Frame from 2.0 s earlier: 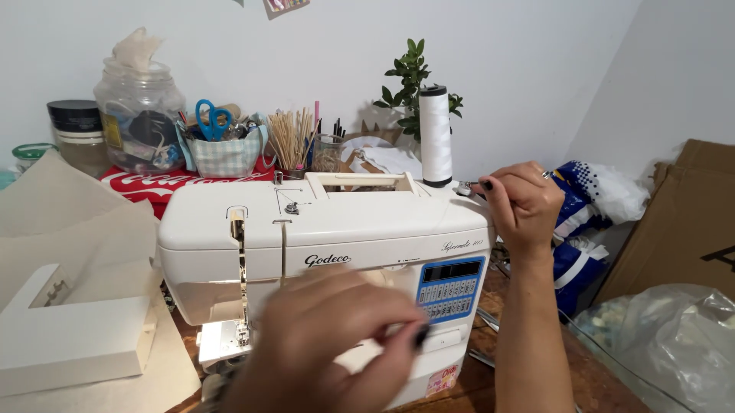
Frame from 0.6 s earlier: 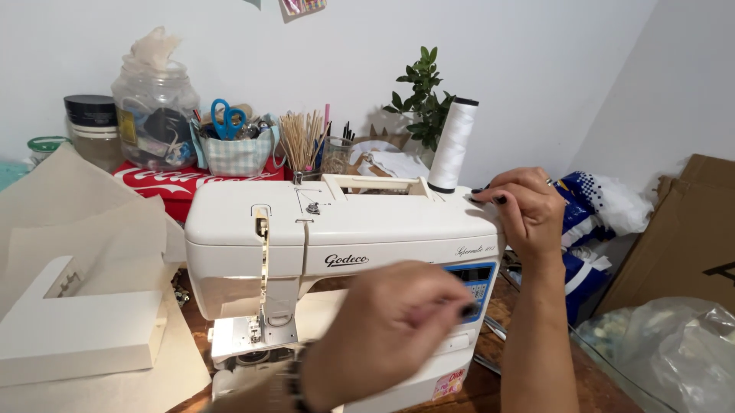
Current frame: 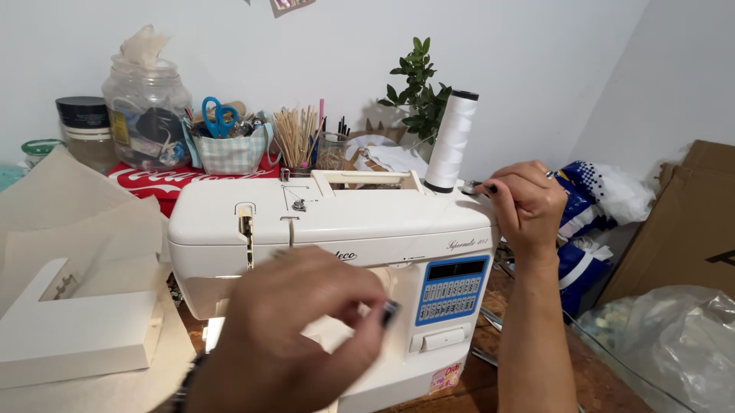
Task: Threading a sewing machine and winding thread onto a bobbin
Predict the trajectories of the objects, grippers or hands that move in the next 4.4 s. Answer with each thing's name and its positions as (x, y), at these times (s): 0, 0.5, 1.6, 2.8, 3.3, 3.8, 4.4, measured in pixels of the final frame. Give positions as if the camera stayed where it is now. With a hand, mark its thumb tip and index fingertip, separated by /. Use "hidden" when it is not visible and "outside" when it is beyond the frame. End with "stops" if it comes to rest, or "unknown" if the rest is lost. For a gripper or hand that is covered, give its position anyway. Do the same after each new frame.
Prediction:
white thread strand: (423, 252) (410, 224) (523, 232) (409, 219) (412, 220) (495, 237) (422, 238)
left hand: (378, 301)/(387, 310) (354, 263)/(360, 269) (556, 287)/(576, 284) (349, 260)/(355, 263) (351, 262)/(359, 260) (493, 277)/(508, 273) (365, 290)/(379, 280)

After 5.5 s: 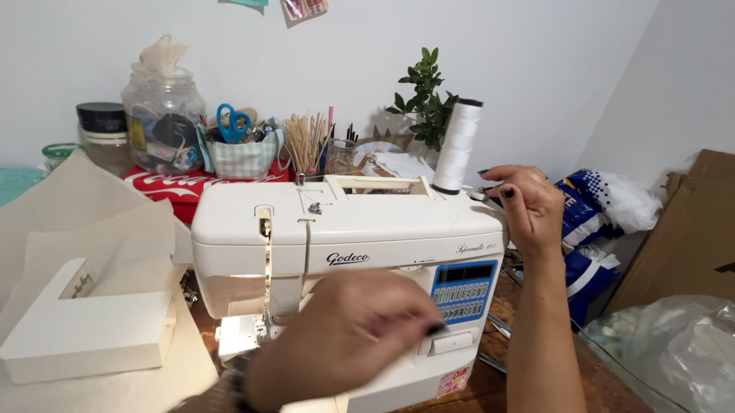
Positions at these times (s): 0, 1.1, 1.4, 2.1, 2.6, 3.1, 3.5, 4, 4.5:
white thread strand: (455, 264) (426, 223) (428, 225) (431, 225) (432, 229) (521, 260) (473, 273) (432, 238) (404, 236)
tall white thread spool: (457, 147) (456, 149) (456, 150) (457, 149) (461, 149) (454, 144) (463, 146) (455, 148) (423, 158)
left hand: (436, 321)/(436, 326) (375, 256)/(375, 268) (382, 260)/(378, 277) (387, 262)/(380, 278) (384, 271)/(380, 283) (556, 325)/(560, 327) (453, 342)/(461, 346) (388, 283)/(385, 298) (370, 267)/(370, 281)
right hand: (507, 182)/(486, 195) (503, 187)/(477, 190) (504, 180)/(487, 188) (508, 179)/(490, 191) (511, 180)/(485, 188) (497, 182)/(485, 197) (506, 182)/(477, 187) (496, 191)/(476, 182) (493, 179)/(490, 193)

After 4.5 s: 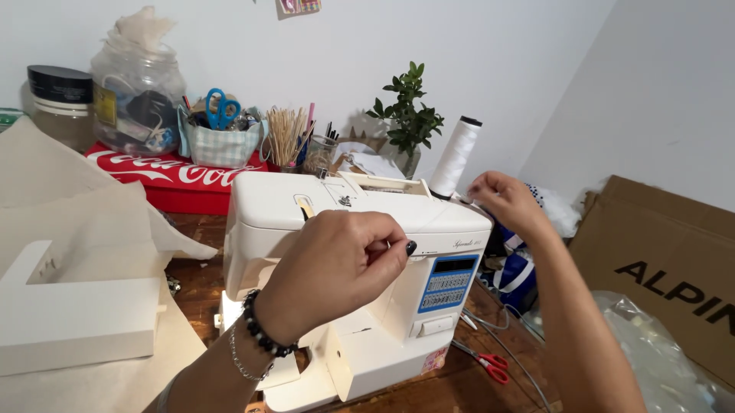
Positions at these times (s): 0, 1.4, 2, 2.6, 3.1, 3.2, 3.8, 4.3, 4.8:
white thread strand: (432, 221) (420, 218) (447, 224) (525, 246) (431, 235) (427, 228) (434, 230) (514, 248) (471, 255)
tall white thread spool: (455, 158) (444, 162) (458, 162) (467, 159) (469, 158) (465, 161) (467, 161) (492, 161) (498, 161)
left hand: (402, 246)/(398, 259) (387, 238)/(387, 249) (422, 248)/(423, 259) (548, 286)/(550, 293) (369, 283)/(376, 285) (360, 268)/(368, 270) (375, 271)/(384, 272) (524, 297)/(525, 303) (424, 308)/(435, 299)
right hand: (474, 183)/(468, 195) (473, 195)/(475, 196) (473, 185)/(464, 182) (478, 202)/(464, 195) (481, 197)/(462, 194) (478, 200)/(471, 197) (474, 201)/(469, 189) (478, 201)/(459, 193) (481, 197)/(463, 197)

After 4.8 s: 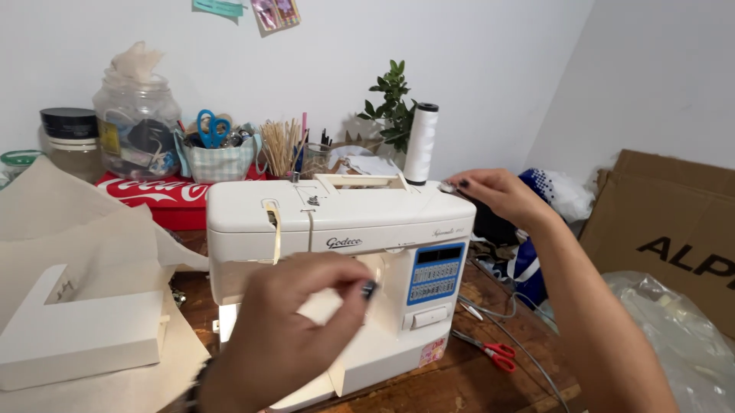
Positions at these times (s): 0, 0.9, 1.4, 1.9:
white thread strand: (408, 236) (380, 217) (459, 246) (409, 215)
tall white thread spool: (421, 145) (424, 147) (433, 147) (452, 147)
left hand: (366, 290)/(377, 281) (319, 259)/(329, 247) (469, 298)/(474, 304) (363, 251)/(370, 247)

